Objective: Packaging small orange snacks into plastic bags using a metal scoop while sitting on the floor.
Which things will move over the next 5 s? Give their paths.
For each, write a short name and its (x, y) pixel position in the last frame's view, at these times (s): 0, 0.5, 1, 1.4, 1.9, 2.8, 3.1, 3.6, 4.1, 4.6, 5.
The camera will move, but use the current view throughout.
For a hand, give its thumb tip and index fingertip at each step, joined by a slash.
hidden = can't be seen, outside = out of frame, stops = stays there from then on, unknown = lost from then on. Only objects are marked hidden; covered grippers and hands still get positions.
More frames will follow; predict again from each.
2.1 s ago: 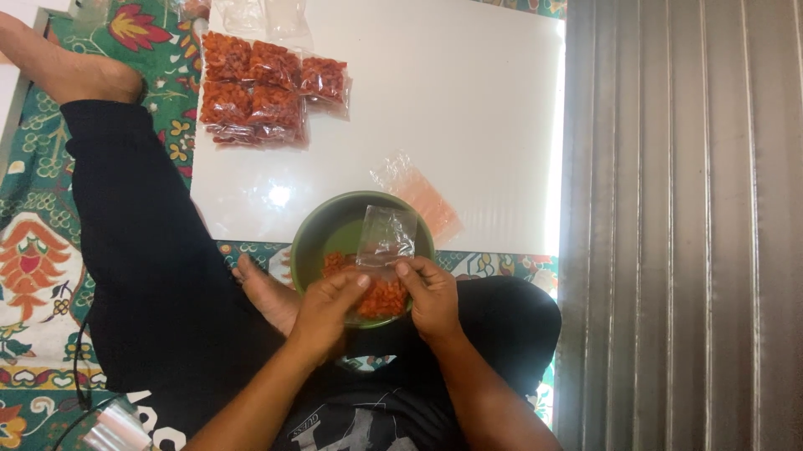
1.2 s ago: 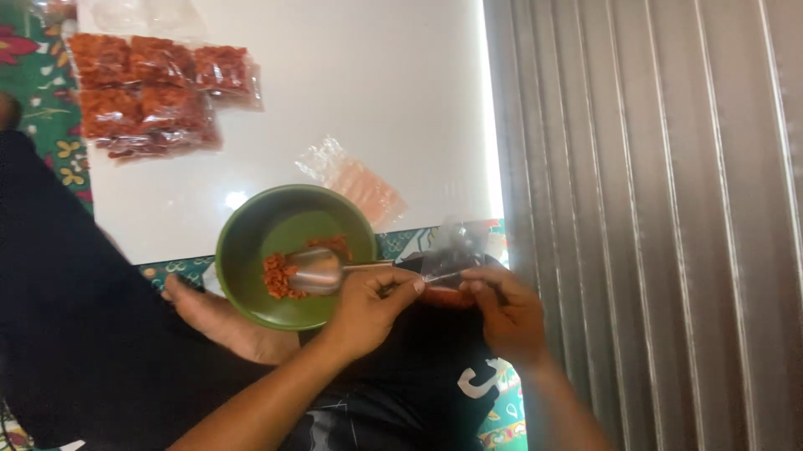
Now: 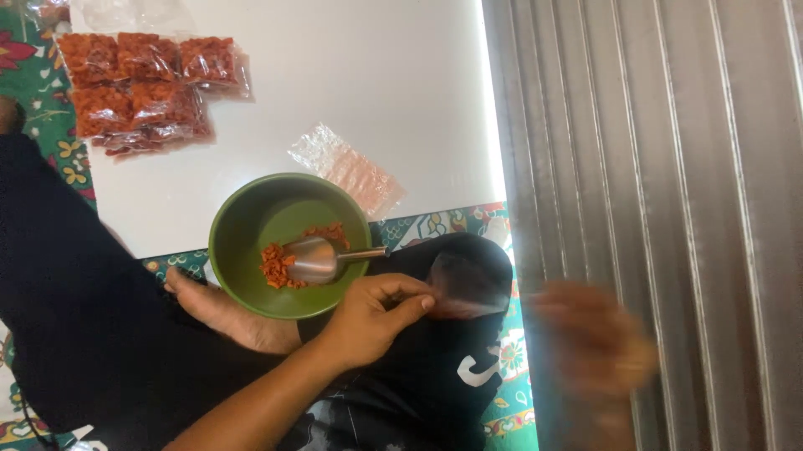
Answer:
clear plastic bag of orange snacks: (464, 293) (425, 293) (297, 310) (283, 362) (243, 299) (200, 269) (207, 270) (231, 258) (248, 268) (254, 264) (245, 260)
metal scoop: (320, 259) (320, 259) (320, 259) (320, 259) (314, 273) (298, 261) (326, 258) (340, 241) (319, 264) (326, 266) (322, 272)
left hand: (426, 306)/(435, 302) (401, 296)/(405, 286) (268, 330)/(303, 271) (254, 402)/(299, 312) (269, 345)/(285, 325) (223, 281)/(222, 258) (218, 291)/(216, 264) (234, 282)/(234, 257) (249, 294)/(256, 266) stops
right hand: (609, 327)/(565, 307) (437, 300)/(437, 292) (325, 330)/(317, 324) (288, 361)/(275, 341) (341, 274)/(341, 239) (341, 265)/(337, 251) (364, 267)/(359, 253) (376, 235)/(372, 230) (359, 256)/(351, 250) (361, 265)/(361, 256) (362, 270)/(353, 258)

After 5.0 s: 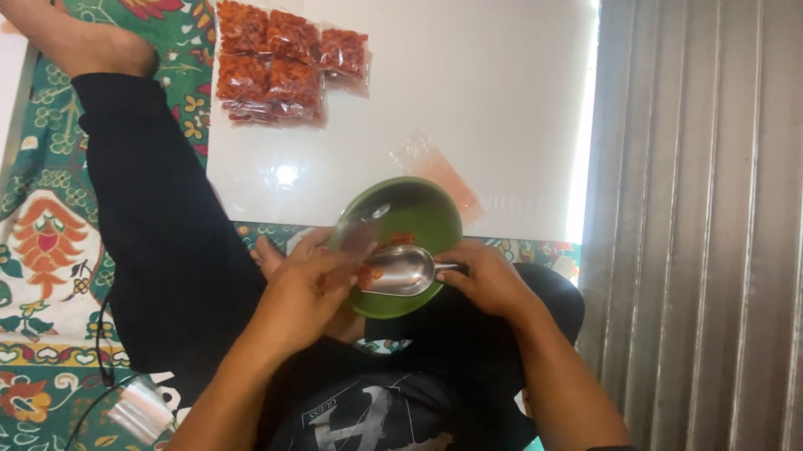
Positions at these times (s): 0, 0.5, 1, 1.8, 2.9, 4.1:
clear plastic bag of orange snacks: (355, 247) (360, 272) (356, 272) (365, 277) (371, 278) (357, 277)
metal scoop: (401, 271) (462, 260) (474, 270) (448, 271) (441, 282) (419, 247)
green plastic bowl: (398, 247) (373, 249) stops
left hand: (354, 282)/(360, 257) (350, 282)/(361, 256) (360, 280)/(355, 256) (356, 270)/(354, 254) (367, 275)/(360, 249) (373, 295)/(358, 261)
right hand: (442, 277)/(432, 263) (508, 273)/(500, 254) (522, 285)/(512, 261) (509, 276)/(495, 254) (512, 296)/(495, 275) (464, 249)/(453, 239)

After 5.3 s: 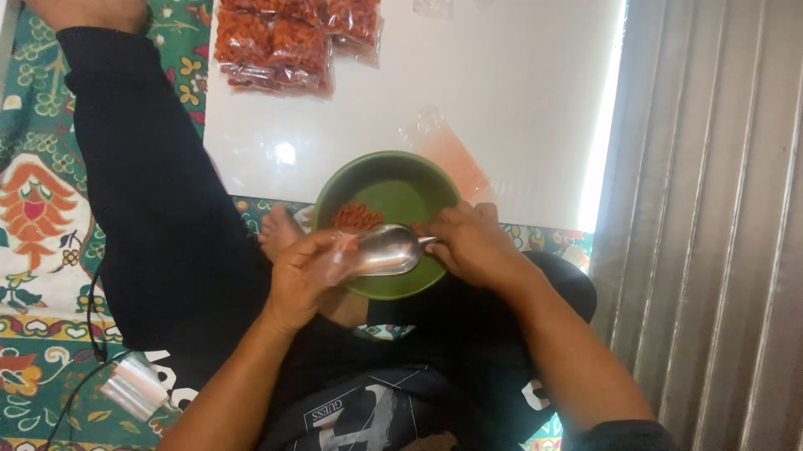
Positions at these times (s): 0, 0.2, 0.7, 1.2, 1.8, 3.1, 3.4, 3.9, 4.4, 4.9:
clear plastic bag of orange snacks: (336, 258) (333, 259) (346, 251) (385, 253) (374, 252) (510, 363) (558, 359) (533, 344) (516, 326) (525, 340)
metal scoop: (388, 251) (390, 257) (437, 235) (491, 254) (504, 221) (418, 254) stops
left hand: (347, 263)/(343, 232) (334, 253)/(355, 242) (335, 260)/(346, 235) (378, 269)/(373, 234) (367, 268)/(375, 235) (483, 378)/(507, 304) (499, 363)/(521, 296) (523, 384)/(527, 356) (520, 386)/(527, 333) (509, 379)/(522, 351)
right hand: (431, 249)/(424, 236) (431, 256)/(425, 243) (490, 246)/(480, 229) (563, 273)/(553, 256) (584, 251)/(587, 236) (561, 399)/(559, 394) (588, 397)/(586, 388) (586, 385)/(652, 337) (494, 372)/(507, 328) (496, 371)/(509, 342)

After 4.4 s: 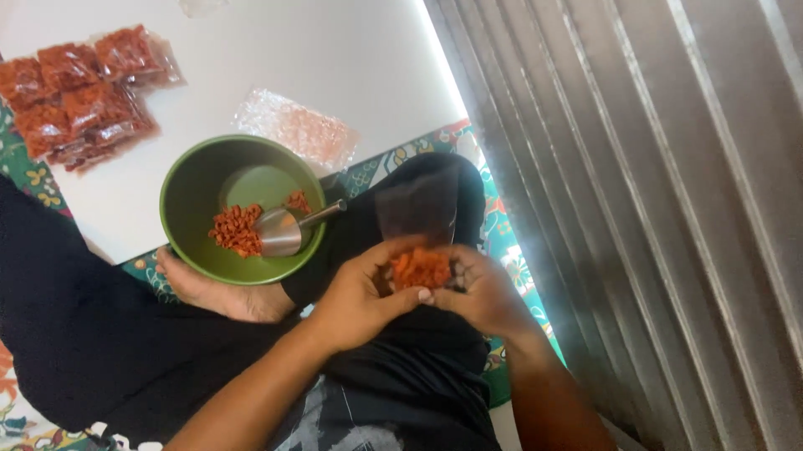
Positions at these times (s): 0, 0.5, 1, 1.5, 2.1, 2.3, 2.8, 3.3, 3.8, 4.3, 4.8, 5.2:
clear plastic bag of orange snacks: (420, 248) (428, 258) (434, 252) (439, 241) (440, 249) (438, 250) (437, 249) (434, 254) (423, 263) (427, 275) (430, 276) (426, 292)
left hand: (431, 303)/(426, 250) (418, 301)/(420, 269) (417, 290)/(417, 253) (421, 280)/(420, 253) (415, 270)/(419, 259) (413, 272)/(416, 260) (405, 270)/(394, 221) (410, 300)/(412, 256) (402, 307)/(406, 272) (402, 317)/(405, 285) (405, 317)/(404, 262) (395, 298)/(401, 280)
right hand: (426, 301)/(426, 255) (419, 299)/(425, 266) (427, 288)/(428, 258) (417, 283)/(422, 256) (448, 261)/(442, 251) (454, 259)/(448, 252) (465, 257)/(480, 225) (436, 294)/(443, 251) (440, 296)/(437, 257) (443, 314)/(439, 262) (444, 305)/(443, 272) (435, 309)/(430, 278)

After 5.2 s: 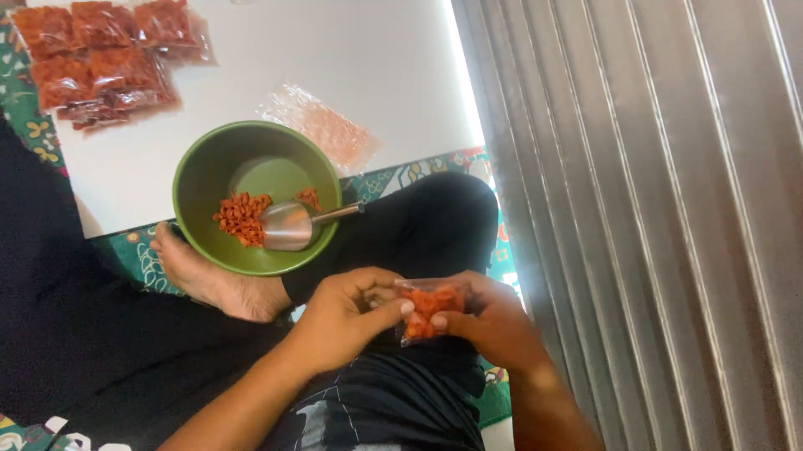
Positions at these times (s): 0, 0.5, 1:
clear plastic bag of orange snacks: (432, 309) (399, 285) (370, 261)
left hand: (403, 312)/(409, 294) (381, 301)/(392, 287) (364, 285)/(359, 263)
right hand: (437, 327)/(434, 296) (412, 298)/(406, 288) (384, 283)/(380, 265)

